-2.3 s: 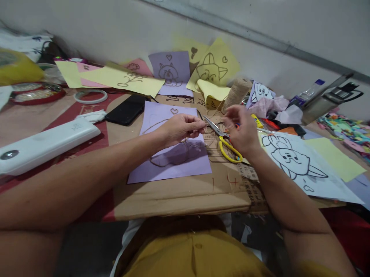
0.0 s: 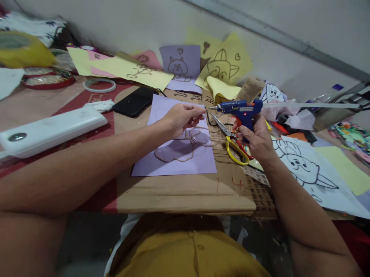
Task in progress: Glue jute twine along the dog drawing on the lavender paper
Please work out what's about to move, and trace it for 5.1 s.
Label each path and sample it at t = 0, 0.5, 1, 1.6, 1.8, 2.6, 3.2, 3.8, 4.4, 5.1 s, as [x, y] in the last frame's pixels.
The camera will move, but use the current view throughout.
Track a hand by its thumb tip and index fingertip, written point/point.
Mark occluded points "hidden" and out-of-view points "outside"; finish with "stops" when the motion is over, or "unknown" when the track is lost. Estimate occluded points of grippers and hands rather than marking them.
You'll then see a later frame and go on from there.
blue hot glue gun: [243, 111] [243, 111] [243, 111] [243, 111] [245, 110] [254, 121] [258, 132] stops
length of jute twine: [205, 129] [205, 129] [205, 129] [205, 130] [206, 130] [206, 129] [213, 132] [220, 132] [223, 133] [222, 135]
left hand: [205, 110]/[204, 114] [205, 110]/[203, 115] [205, 111]/[203, 115] [205, 111]/[203, 115] [205, 112]/[202, 115] [208, 109]/[206, 112] [218, 121]/[213, 127] [224, 129]/[217, 136] [230, 128]/[219, 140] [227, 133]/[218, 139]
right hand: [238, 125]/[243, 117] [238, 127]/[243, 118] [237, 127]/[244, 118] [238, 126]/[244, 119] [239, 125]/[246, 117] [251, 126]/[253, 128] [226, 125]/[227, 121] [224, 125]/[226, 130] [226, 127]/[230, 139] [223, 129]/[224, 134]

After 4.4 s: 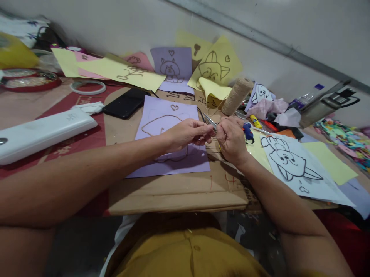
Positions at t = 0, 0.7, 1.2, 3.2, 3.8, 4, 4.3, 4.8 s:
blue hot glue gun: [247, 131] [247, 131] [247, 131] [260, 100] [195, 110] [191, 115] [188, 117] [187, 118]
length of jute twine: [214, 132] [214, 134] [212, 134] [187, 127] [185, 130] [186, 133] stops
left hand: [220, 127]/[211, 139] [218, 131]/[210, 138] [216, 131]/[209, 135] [164, 108]/[165, 111] [160, 105]/[159, 110] [161, 106]/[161, 110] stops
right hand: [217, 126]/[222, 137] [214, 128]/[216, 133] [214, 128]/[216, 132] [242, 117]/[248, 113] [195, 120]/[198, 118] [192, 125]/[194, 122] [191, 128]/[194, 127] [190, 128]/[191, 125]

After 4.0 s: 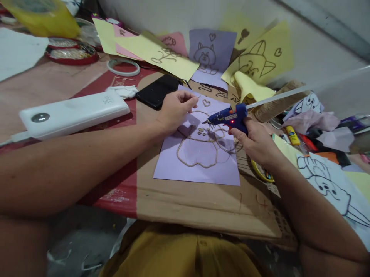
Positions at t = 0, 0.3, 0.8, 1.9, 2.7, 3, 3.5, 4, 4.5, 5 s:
blue hot glue gun: [232, 117] [227, 119] [226, 120] [226, 119] [228, 118] [229, 119] [235, 116] [231, 119] [234, 117] [260, 110]
right hand: [230, 129]/[231, 125] [226, 132]/[229, 130] [226, 132]/[226, 127] [226, 131]/[227, 128] [228, 130]/[229, 127] [229, 130]/[230, 127] [234, 129]/[232, 126] [230, 131]/[230, 131] [232, 129]/[231, 124] [256, 111]/[258, 120]

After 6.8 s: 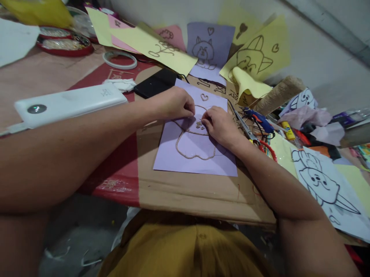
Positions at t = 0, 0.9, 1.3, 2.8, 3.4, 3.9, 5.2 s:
length of jute twine: [198, 118] [198, 120] [197, 120] [199, 121] [200, 121] [200, 109] [217, 121]
left hand: [192, 116]/[193, 117] [187, 118]/[193, 120] [184, 118]/[192, 122] [187, 116]/[193, 121] [188, 120]/[196, 123] [185, 117]/[196, 116] [195, 116]/[200, 120]
right hand: [204, 120]/[202, 123] [202, 119]/[200, 122] [202, 120]/[199, 123] [204, 120]/[200, 123] [204, 122]/[200, 126] [207, 121]/[200, 113] [222, 122]/[220, 126]

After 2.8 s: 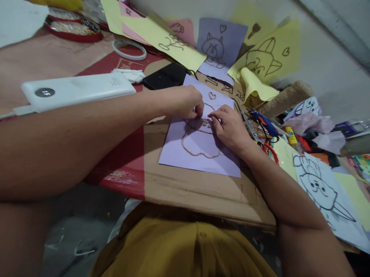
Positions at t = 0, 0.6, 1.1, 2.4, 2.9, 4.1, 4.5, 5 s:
length of jute twine: [205, 119] [207, 119] [207, 106] [223, 120] [224, 120] [220, 116] [218, 118] [225, 121]
left hand: [194, 113]/[199, 118] [195, 116]/[202, 120] [192, 114]/[203, 113] [202, 113]/[206, 118] [209, 109]/[215, 106] [227, 108]/[226, 112] [220, 112]/[220, 114] [232, 109]/[223, 114]
right hand: [212, 118]/[206, 120] [211, 120]/[206, 123] [214, 119]/[208, 111] [229, 121]/[227, 126] [242, 113]/[231, 120] [239, 123]/[223, 105] [231, 133]/[219, 110] [240, 121]/[237, 124]

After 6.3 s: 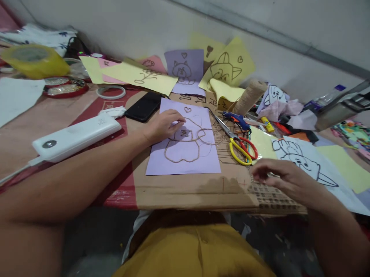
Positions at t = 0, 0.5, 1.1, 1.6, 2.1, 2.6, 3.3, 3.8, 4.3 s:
length of jute twine: [201, 129] [201, 129] [201, 129] [209, 137] [213, 131] [229, 127] [217, 128] [218, 129] [217, 122]
scissors with yellow and red handles: [235, 140] [235, 140] [237, 135] [278, 144] [274, 149] [277, 151] stops
left hand: [183, 124]/[185, 124] [183, 124]/[184, 125] [182, 124]/[184, 124] [211, 129]/[211, 129] [216, 124]/[217, 126] [243, 119]/[236, 121] [227, 112]/[224, 115] [228, 124]/[220, 133] [224, 119]/[215, 126]
right hand: [256, 184]/[252, 180] [240, 129]/[236, 129] [239, 145]/[240, 128] [275, 152]/[279, 143] [271, 150]/[273, 144] [254, 108]/[233, 123] [212, 128]/[211, 132] [229, 116]/[225, 111] [236, 114]/[235, 119]

